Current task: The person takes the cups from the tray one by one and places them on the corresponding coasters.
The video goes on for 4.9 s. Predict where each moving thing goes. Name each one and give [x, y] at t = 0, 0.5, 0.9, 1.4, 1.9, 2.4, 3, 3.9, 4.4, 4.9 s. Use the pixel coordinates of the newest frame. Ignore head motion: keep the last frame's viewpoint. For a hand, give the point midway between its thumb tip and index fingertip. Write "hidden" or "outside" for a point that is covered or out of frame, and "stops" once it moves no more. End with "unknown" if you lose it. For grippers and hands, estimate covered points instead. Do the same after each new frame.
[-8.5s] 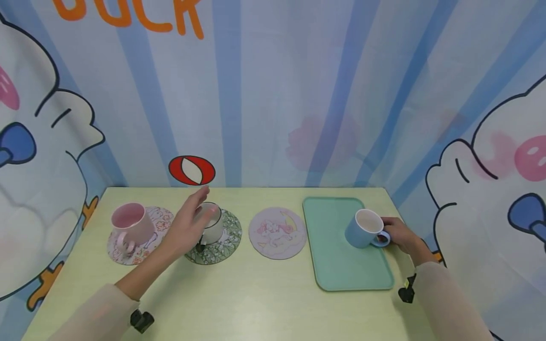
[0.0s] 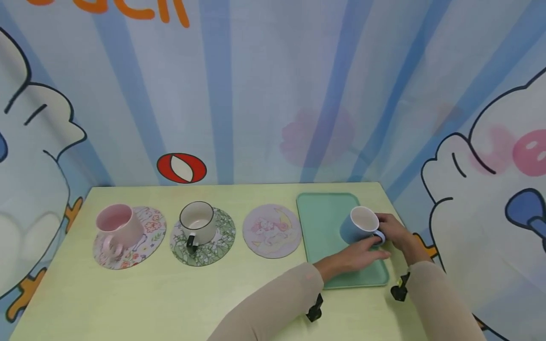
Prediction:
blue mug with white interior: [360, 225] [359, 224] [360, 225] [360, 227] [361, 229] [357, 233] [353, 230] [339, 219] [330, 216] [323, 212]
left hand: [377, 238] [367, 243] [355, 240] [347, 235] [342, 234] [339, 235] [333, 233] [321, 225] [313, 222] [307, 220]

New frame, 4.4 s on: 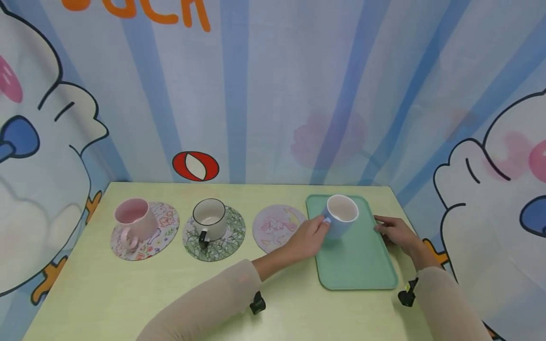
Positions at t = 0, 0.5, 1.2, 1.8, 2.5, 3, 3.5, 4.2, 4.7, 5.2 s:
blue mug with white interior: [340, 217] [333, 213] [319, 209] [302, 205] [289, 210] [286, 213] [284, 215] [287, 218] [287, 217] hidden
left hand: [322, 223] [316, 220] [304, 218] [292, 217] [283, 220] [281, 223] [281, 225] [286, 231] [286, 230] unknown

